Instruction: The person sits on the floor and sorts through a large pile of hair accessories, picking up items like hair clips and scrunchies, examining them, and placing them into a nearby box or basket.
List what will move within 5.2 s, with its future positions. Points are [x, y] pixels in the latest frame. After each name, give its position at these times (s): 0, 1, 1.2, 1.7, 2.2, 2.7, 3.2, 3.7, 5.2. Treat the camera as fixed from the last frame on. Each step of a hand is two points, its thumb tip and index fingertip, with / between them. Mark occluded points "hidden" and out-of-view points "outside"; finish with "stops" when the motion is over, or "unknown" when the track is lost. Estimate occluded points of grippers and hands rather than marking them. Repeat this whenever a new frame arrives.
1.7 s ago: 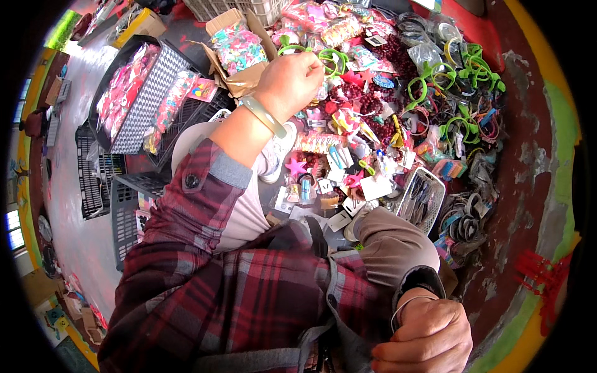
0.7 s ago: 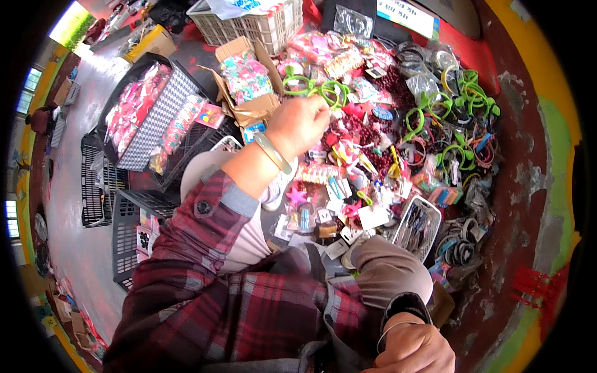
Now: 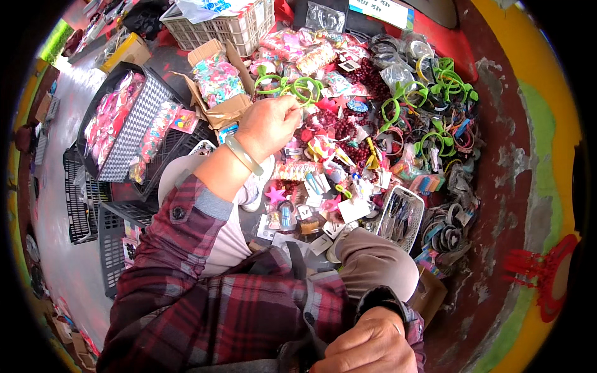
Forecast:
red feathery hair clip: [327, 104] [327, 104] [327, 104] [327, 104] [327, 104] [341, 94] [414, 152] [396, 170] [374, 147]
left hand: [298, 111]/[293, 112] [306, 118]/[300, 120] [306, 114]/[303, 114] [313, 107]/[312, 108] [320, 108]/[320, 106] [334, 97]/[336, 93] [377, 158]/[399, 158] [369, 170]/[385, 142] [376, 161]/[377, 122]
right hand: outside [386, 319]/[368, 316] [456, 227]/[439, 248] [419, 201]/[408, 216] [420, 174]/[412, 180] [417, 193]/[406, 204] [451, 197]/[416, 175] [400, 185]/[410, 165] [385, 165]/[373, 169]

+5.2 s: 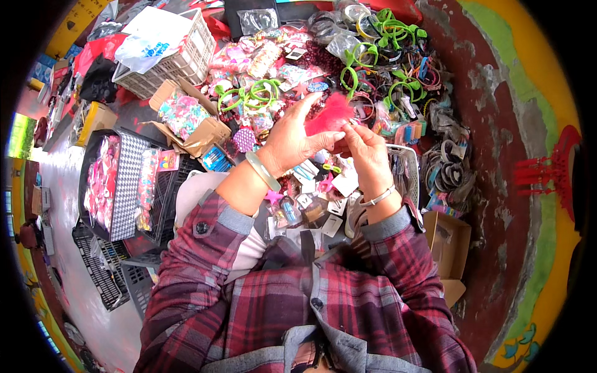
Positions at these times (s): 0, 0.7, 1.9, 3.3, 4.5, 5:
red feathery hair clip: [329, 116] [321, 135] [332, 151] [319, 173] [318, 172] [334, 178]
left hand: [332, 127]/[320, 93] [329, 117]/[338, 115] [336, 148]/[345, 138] [321, 160]/[322, 150] [322, 161]/[326, 152] [337, 170]/[343, 154]
right hand: [344, 127]/[336, 135] [340, 131]/[342, 140] [377, 125]/[366, 137] [418, 252]/[424, 249] [423, 256]/[423, 255] [444, 257]/[442, 257]

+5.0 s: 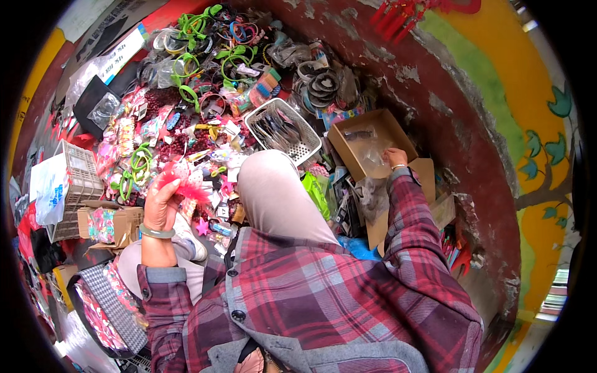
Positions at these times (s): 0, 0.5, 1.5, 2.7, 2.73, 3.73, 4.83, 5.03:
red feathery hair clip: [183, 187] [159, 205] [157, 203] [163, 202] [164, 203] [169, 195] [150, 216] [154, 213]
small clear plastic bag: [375, 156] [375, 142] [138, 164] [148, 146] [147, 145] [154, 162] [141, 164] [143, 164]
left hand: [174, 182]/[176, 166] [130, 180]/[146, 184] [146, 174]/[146, 165] [153, 176]/[155, 164] [151, 174]/[154, 162] [150, 172]/[153, 168] [136, 178]/[149, 172] [141, 178]/[151, 171]
right hand: [380, 151]/[380, 152] [386, 140]/[385, 141] [147, 157]/[141, 159] [159, 120]/[159, 127] [159, 122]/[159, 129] [158, 153]/[159, 155] [152, 166]/[154, 167] [149, 163]/[151, 164]

